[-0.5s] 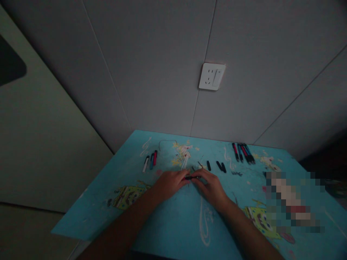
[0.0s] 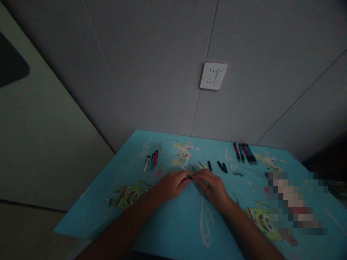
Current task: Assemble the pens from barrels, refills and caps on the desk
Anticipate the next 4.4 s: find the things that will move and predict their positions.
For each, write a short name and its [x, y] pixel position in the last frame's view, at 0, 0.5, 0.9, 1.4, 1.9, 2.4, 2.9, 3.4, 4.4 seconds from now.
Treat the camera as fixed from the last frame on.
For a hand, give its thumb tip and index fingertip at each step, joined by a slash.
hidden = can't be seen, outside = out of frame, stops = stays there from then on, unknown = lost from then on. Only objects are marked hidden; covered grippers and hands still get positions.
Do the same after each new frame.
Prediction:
red pen barrel: [187, 179] [189, 179] [188, 178] [188, 177] [187, 175] [186, 176] [182, 168] [182, 169] [175, 163]
black pen grip: [191, 178] [194, 181] [192, 177] [192, 176] [194, 176] [192, 177] [187, 177] [185, 180] [182, 173]
left hand: [189, 182]/[191, 180] [190, 183]/[191, 181] [188, 180]/[191, 174] [188, 179]/[192, 174] [188, 178]/[190, 175] [187, 179]/[190, 174] [181, 163]/[174, 152] [181, 164]/[177, 155] [174, 158]/[167, 150]
right hand: [197, 180]/[192, 180] [197, 179]/[192, 177] [196, 178]/[197, 186] [197, 178]/[198, 184] [195, 180]/[193, 176] [197, 177]/[197, 188] [189, 182]/[189, 190] [186, 186]/[187, 194] [237, 173]/[239, 172]

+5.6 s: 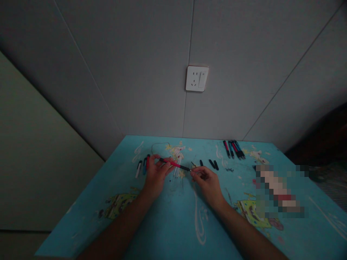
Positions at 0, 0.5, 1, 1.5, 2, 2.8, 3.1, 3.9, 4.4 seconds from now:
red pen barrel: [172, 163] [178, 166] [179, 167] [178, 166] [177, 170] [176, 174] [177, 176] [177, 168] [180, 166]
black pen grip: [184, 168] [190, 170] [191, 172] [189, 172] [183, 178] [178, 188] [182, 188] [187, 174] [193, 171]
small metal pen tip: [191, 170] hidden hidden hidden [184, 184] [179, 196] [183, 196] hidden hidden
left hand: [168, 163]/[161, 158] [172, 166]/[168, 159] [171, 166]/[167, 158] [170, 165]/[167, 156] [173, 166]/[166, 154] [176, 169]/[173, 156] [175, 169]/[172, 157] [166, 163]/[160, 156] [167, 163]/[166, 157]
right hand: [193, 172]/[193, 171] [196, 170]/[192, 178] [195, 172]/[191, 183] [192, 176]/[191, 184] [183, 186]/[185, 192] [186, 183]/[188, 193] [185, 184]/[188, 194] [187, 181]/[187, 180] [198, 173]/[196, 178]

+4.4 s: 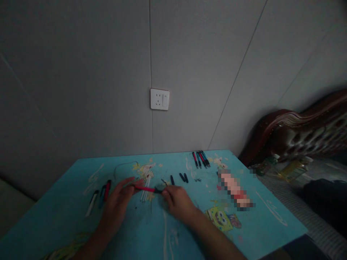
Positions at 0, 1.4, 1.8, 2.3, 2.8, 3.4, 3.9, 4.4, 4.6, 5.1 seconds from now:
red pen barrel: [143, 188] [195, 160] stops
black pen grip: [158, 191] [197, 165] stops
red pen barrel: [107, 189] [107, 189] [107, 189] [107, 189] [111, 187] [121, 188] [124, 182] [121, 181] [122, 182] [123, 186]
left hand: [131, 187]/[131, 180] [138, 193]/[143, 191] [143, 198]/[149, 195] [111, 189]/[112, 187] [118, 190]/[117, 190] [122, 191]/[122, 194] [127, 186]/[129, 182] [126, 186]/[124, 171] [127, 186]/[124, 173] [130, 187]/[123, 176]
right hand: [166, 191]/[165, 197] [200, 167]/[202, 168] [194, 171]/[194, 170] [156, 201]/[152, 197] [149, 204]/[147, 199] [152, 200]/[156, 201] [158, 195]/[160, 197] stops

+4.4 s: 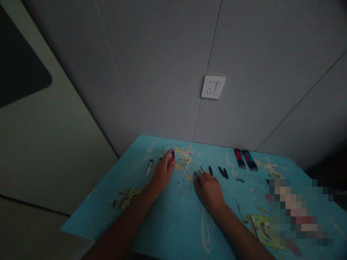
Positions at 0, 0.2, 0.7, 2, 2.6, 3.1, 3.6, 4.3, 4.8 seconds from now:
red pen barrel: [173, 157] [174, 158] [175, 161] [177, 163] [190, 175] [189, 174] [187, 180] [194, 167] [207, 169]
left hand: [174, 162]/[172, 150] [175, 163]/[172, 151] [176, 164]/[171, 154] [178, 166]/[173, 155] [192, 179]/[189, 168] [185, 172]/[185, 169] [190, 176]/[191, 173] [185, 170]/[184, 168] [186, 172]/[184, 169]
right hand: [198, 180]/[199, 182] [197, 180]/[198, 182] [199, 180]/[199, 182] [199, 183]/[196, 182] [194, 185]/[192, 182] [197, 180]/[194, 177] [193, 154]/[194, 151] [200, 177]/[198, 178] [200, 178]/[197, 177]

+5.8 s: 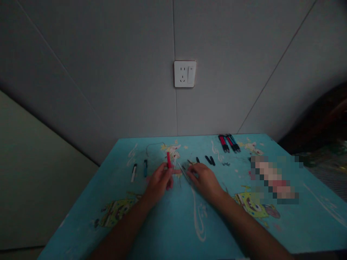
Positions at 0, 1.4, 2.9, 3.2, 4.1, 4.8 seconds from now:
red pen barrel: [169, 161] [165, 167] [172, 179] [171, 179] [177, 178] [175, 173]
white pen refill: [183, 170] [180, 167] [179, 177] [179, 177] hidden [182, 174]
left hand: [172, 169]/[174, 169] [168, 169]/[166, 173] [178, 179]/[170, 184] [178, 179]/[170, 184] [176, 180]/[179, 178] [175, 176]/[177, 174]
right hand: [189, 173]/[188, 171] [192, 169]/[187, 168] [186, 180]/[181, 178] [185, 180]/[182, 180] [185, 179]/[184, 183] [186, 174]/[184, 175]

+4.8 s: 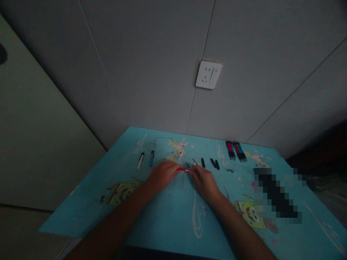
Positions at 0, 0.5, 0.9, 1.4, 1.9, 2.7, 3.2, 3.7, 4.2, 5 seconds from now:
white pen refill: [187, 170] [186, 165] [186, 161] [184, 168] [184, 167] [184, 169] hidden hidden hidden hidden
small pen spring: [194, 160] [194, 160] [194, 160] [195, 161] [191, 166] [189, 169] hidden hidden hidden hidden
black pen grip: [203, 162] [203, 162] [203, 162] [203, 162] [203, 162] [203, 162] [198, 162] [198, 160] [193, 164] [188, 172]
left hand: [180, 172]/[181, 170] [180, 175]/[185, 172] [173, 168]/[182, 161] [180, 171]/[177, 172] [179, 171]/[181, 169] [180, 173]/[181, 172] [179, 171]/[179, 171] [177, 168]/[178, 168] [178, 168]/[178, 169] [182, 177]/[184, 169]
right hand: [191, 172]/[189, 172] [189, 174]/[189, 178] [201, 164]/[200, 164] [198, 165]/[197, 166] [195, 169]/[190, 167] [191, 172]/[189, 165] [196, 167]/[197, 163] [203, 163]/[201, 160] [199, 166]/[196, 161] [190, 174]/[187, 171]

